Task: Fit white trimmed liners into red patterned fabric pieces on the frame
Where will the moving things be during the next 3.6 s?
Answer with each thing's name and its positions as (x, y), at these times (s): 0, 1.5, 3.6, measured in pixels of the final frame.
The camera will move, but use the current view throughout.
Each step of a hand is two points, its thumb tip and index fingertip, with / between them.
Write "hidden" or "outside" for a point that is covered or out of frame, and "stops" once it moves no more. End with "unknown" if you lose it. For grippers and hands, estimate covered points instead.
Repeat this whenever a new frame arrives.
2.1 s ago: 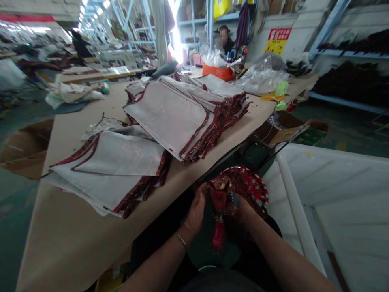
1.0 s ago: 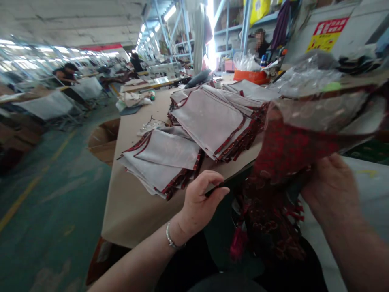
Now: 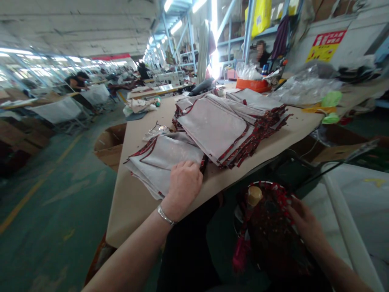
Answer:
red patterned fabric cover with white lining: (171, 154) (162, 168) (262, 209)
left hand: (197, 171)/(197, 174) (174, 207)/(181, 211) (236, 199)/(244, 197)
right hand: (286, 201)/(287, 195) (183, 202)/(181, 199) (254, 197)/(245, 194)

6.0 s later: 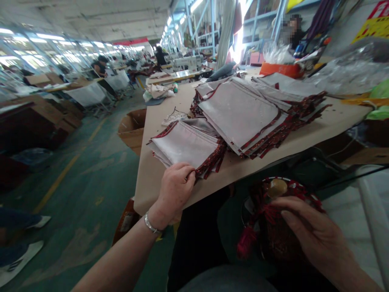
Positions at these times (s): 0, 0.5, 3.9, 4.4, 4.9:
red patterned fabric cover with white lining: (185, 146) (183, 145) hidden (289, 231) hidden
red patterned fabric cover with white lining: hidden hidden (189, 142) (185, 142) (177, 145)
left hand: (193, 172)/(196, 173) (191, 170)/(190, 174) (202, 176)/(206, 174) (193, 170)/(195, 168) (187, 177)/(191, 178)
right hand: (283, 212)/(274, 204) (201, 170)/(199, 167) unknown

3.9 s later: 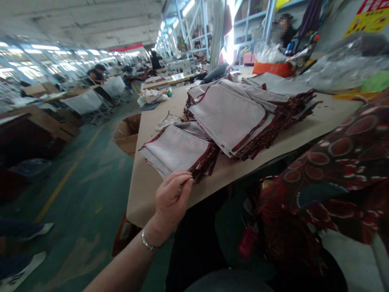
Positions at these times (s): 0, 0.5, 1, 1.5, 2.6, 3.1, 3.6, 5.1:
red patterned fabric cover with white lining: (176, 149) (174, 148) (164, 153) (184, 156) (288, 195) (265, 200) (276, 193) (286, 234)
left hand: (192, 182)/(195, 180) (184, 176)/(186, 174) (176, 184)/(181, 184) (173, 180)/(176, 181) (269, 177)/(262, 180) (251, 199)/(251, 205) (257, 198)/(252, 182) (181, 204)/(183, 197)

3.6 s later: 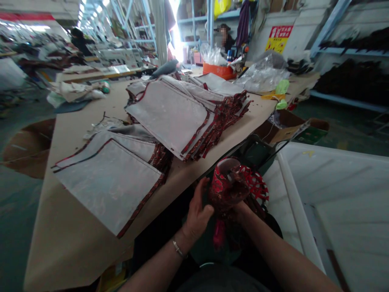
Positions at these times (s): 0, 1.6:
red patterned fabric cover with white lining: (227, 187) (241, 218)
left hand: (212, 196)/(208, 180) (125, 234)/(125, 224)
right hand: (222, 185)/(212, 186) (250, 193)/(252, 182)

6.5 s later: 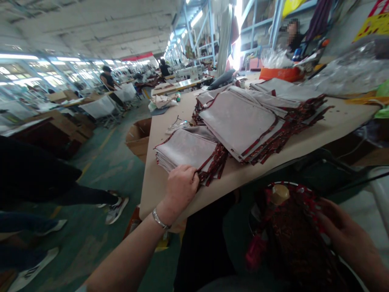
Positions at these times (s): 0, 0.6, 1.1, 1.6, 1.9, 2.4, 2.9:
red patterned fabric cover with white lining: (187, 149) (182, 153) (184, 159) stops
left hand: (196, 174)/(198, 175) (187, 179)/(191, 180) (189, 188)/(191, 189) (187, 188)/(192, 189) (187, 187)/(192, 187) (189, 187)/(193, 188) (187, 188)/(191, 183)
right hand: (316, 213)/(317, 203) (202, 177)/(195, 170) (197, 182)/(197, 183) (190, 184)/(189, 187) (193, 181)/(192, 186) (197, 185)/(193, 189) (192, 181)/(188, 184)

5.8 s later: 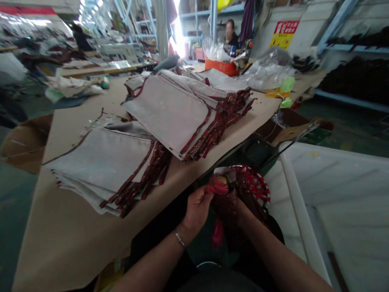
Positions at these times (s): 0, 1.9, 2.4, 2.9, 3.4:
red patterned fabric cover with white lining: (224, 197) (208, 185) (230, 203) (244, 214) hidden
red patterned fabric cover with white lining: (105, 161) (105, 161) (105, 161) (102, 160) (82, 169)
left hand: (214, 192)/(216, 188) (200, 200)/(203, 193) (115, 183)/(124, 172) (121, 189)/(125, 191) (101, 199)/(113, 196)
right hand: (221, 191)/(214, 195) (221, 194)/(215, 178) unknown

